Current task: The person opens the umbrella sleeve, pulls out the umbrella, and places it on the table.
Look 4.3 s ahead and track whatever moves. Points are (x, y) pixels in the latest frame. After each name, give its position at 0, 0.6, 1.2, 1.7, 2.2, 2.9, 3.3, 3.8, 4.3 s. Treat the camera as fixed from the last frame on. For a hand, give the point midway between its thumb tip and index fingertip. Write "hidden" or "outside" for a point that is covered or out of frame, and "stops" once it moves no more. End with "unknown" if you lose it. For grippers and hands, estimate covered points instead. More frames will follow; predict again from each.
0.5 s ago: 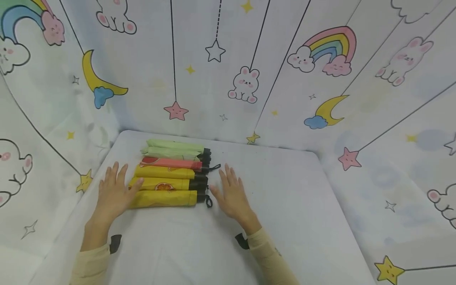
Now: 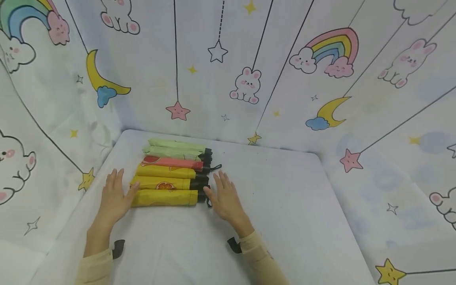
left hand: (129, 177) (123, 182) (122, 189) stops
right hand: (211, 182) (208, 186) (207, 191) (204, 196) (203, 196) (197, 195) (198, 193) (201, 193) (207, 193)

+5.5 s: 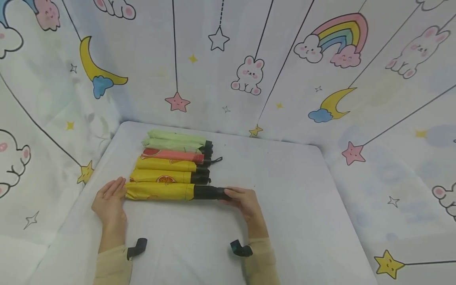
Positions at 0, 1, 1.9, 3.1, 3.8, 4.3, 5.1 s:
black and yellow folded umbrella: (205, 192) (210, 194) (216, 195) (223, 197) (230, 198) (234, 201) (233, 204)
right hand: (225, 191) (238, 194) (248, 196) (257, 198) (264, 201) (267, 204) (266, 203)

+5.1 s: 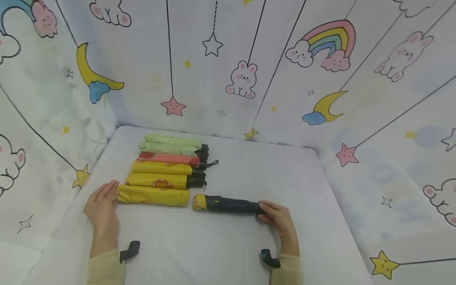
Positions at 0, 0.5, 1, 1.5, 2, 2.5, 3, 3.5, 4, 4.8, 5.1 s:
left hand: (112, 185) (113, 186) (113, 186) (112, 184) (114, 177) (121, 173) stops
right hand: (262, 205) (263, 203) (264, 195) (251, 186) (232, 182) (219, 180) (209, 181) (203, 181) (201, 181) stops

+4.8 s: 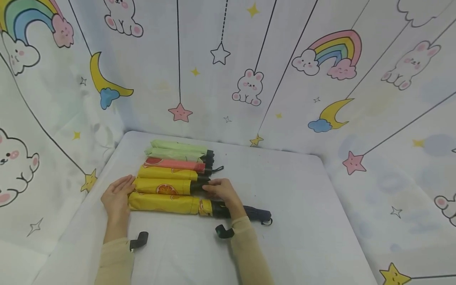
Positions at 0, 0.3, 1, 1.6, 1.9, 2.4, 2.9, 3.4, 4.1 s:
right hand: (205, 186) (204, 186) (203, 184) (205, 184) (208, 183) (210, 183) (214, 184) (219, 185) (224, 184)

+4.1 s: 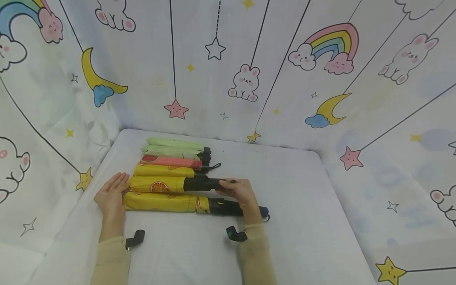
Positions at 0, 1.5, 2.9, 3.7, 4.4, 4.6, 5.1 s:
black and yellow folded umbrella: (199, 184) (204, 183) (212, 185) (215, 185) (221, 186) (223, 186) (228, 188)
right hand: (220, 182) (232, 184) (241, 186) (246, 187) (253, 188) (255, 189) (259, 191)

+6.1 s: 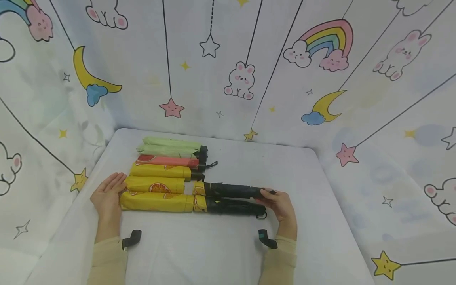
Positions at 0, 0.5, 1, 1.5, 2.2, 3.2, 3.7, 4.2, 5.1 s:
left hand: (121, 177) (121, 177) (121, 177) (122, 177) (119, 175) (123, 161) (129, 161) stops
right hand: (261, 192) (261, 192) (261, 192) (262, 187) (250, 177) (225, 169) (215, 170) (212, 170) (203, 176)

